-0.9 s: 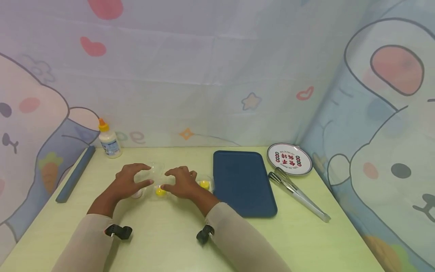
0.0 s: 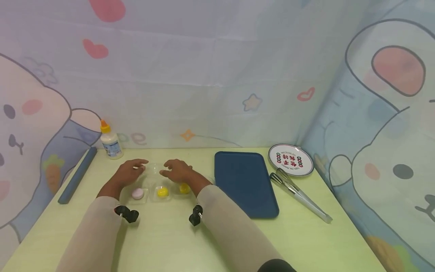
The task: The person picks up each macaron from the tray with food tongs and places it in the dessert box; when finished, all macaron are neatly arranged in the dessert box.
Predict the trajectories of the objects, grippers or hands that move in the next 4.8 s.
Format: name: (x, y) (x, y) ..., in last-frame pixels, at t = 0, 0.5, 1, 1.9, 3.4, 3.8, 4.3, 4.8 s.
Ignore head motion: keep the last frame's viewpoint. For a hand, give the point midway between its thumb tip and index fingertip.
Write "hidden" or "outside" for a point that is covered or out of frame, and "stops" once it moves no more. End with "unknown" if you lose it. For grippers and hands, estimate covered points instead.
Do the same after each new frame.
clear plastic dessert box lid: (156, 170) (154, 170) (152, 168) (147, 170) (138, 188) stops
left hand: (150, 163) (149, 164) (147, 163) (144, 161) (137, 185) stops
right hand: (165, 166) (163, 166) (163, 164) (159, 166) (146, 184) (147, 187) stops

